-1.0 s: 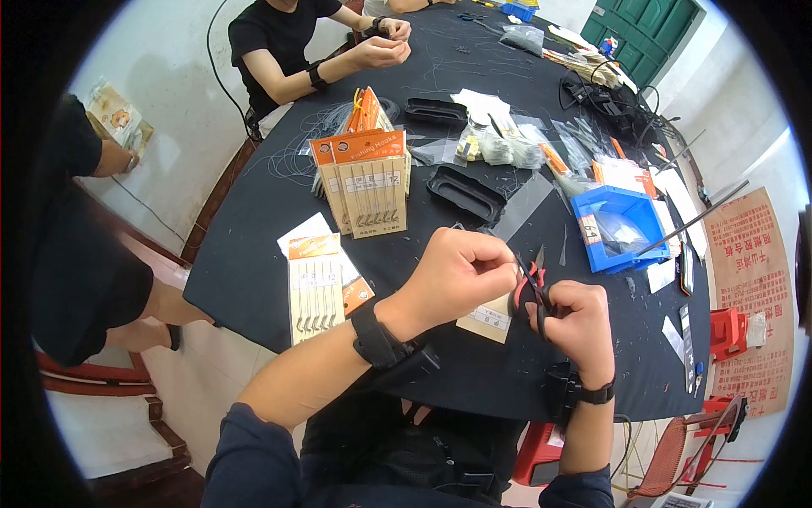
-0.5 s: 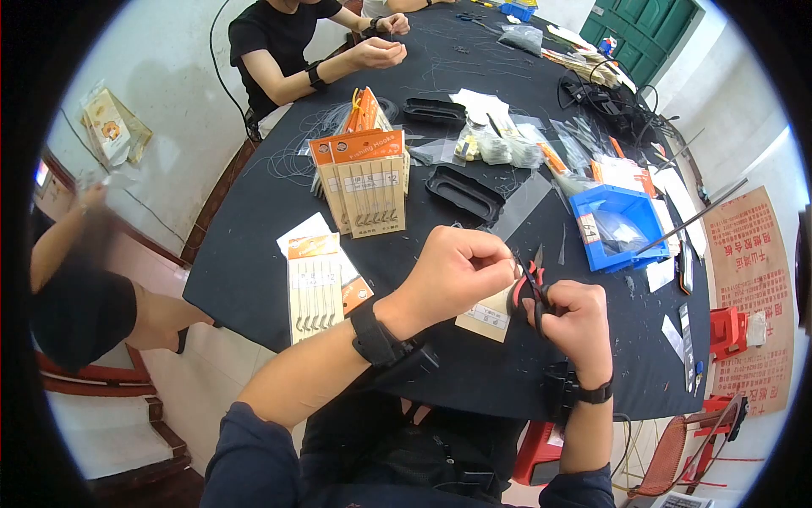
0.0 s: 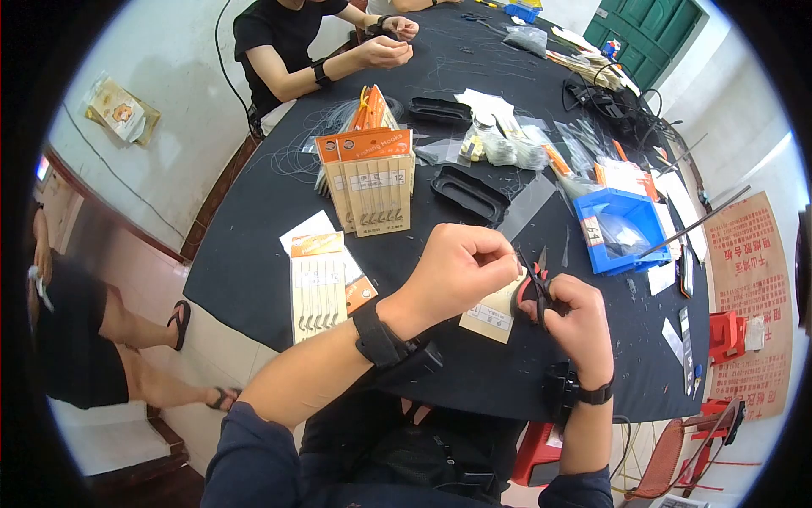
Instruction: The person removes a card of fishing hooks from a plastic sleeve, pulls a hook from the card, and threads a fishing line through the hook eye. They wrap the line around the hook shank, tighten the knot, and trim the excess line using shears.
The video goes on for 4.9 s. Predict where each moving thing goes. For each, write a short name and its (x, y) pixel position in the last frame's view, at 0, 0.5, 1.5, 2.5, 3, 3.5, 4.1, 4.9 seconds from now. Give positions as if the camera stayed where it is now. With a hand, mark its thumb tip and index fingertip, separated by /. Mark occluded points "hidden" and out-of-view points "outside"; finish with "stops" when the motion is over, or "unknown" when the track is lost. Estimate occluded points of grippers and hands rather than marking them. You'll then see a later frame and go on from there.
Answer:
black shears: (540, 287) (567, 287) (545, 297) (544, 298) (543, 298) (564, 285) (571, 277) (567, 277)
left hand: (508, 262)/(512, 270) (508, 273)/(513, 282) (511, 285)/(515, 290) (510, 285)/(512, 292) (510, 284)/(512, 292) (511, 282)/(515, 290) (509, 263)/(514, 276) (519, 276)/(522, 291)
right hand: (528, 306)/(552, 306) (544, 302)/(561, 290) (538, 317)/(557, 311) (538, 317)/(556, 313) (539, 314)/(557, 312) (545, 295)/(571, 304) (553, 287)/(572, 293) (562, 303)/(581, 317)

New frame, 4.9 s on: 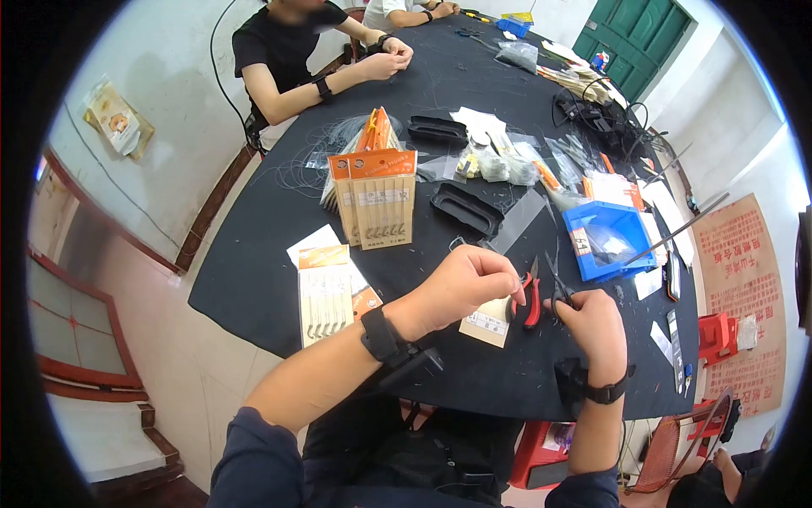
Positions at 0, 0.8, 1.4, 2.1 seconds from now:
black shears: (558, 284) (552, 306) stops
fishing hook with line: (521, 284) (524, 293) (522, 287) (543, 275)
left hand: (515, 285)/(518, 298) (520, 296)/(521, 308) (517, 284)/(520, 299) (509, 256)/(522, 259)
right hand: (554, 309)/(572, 321) (565, 316)/(573, 317) (538, 286)/(541, 279) (551, 271)/(556, 273)

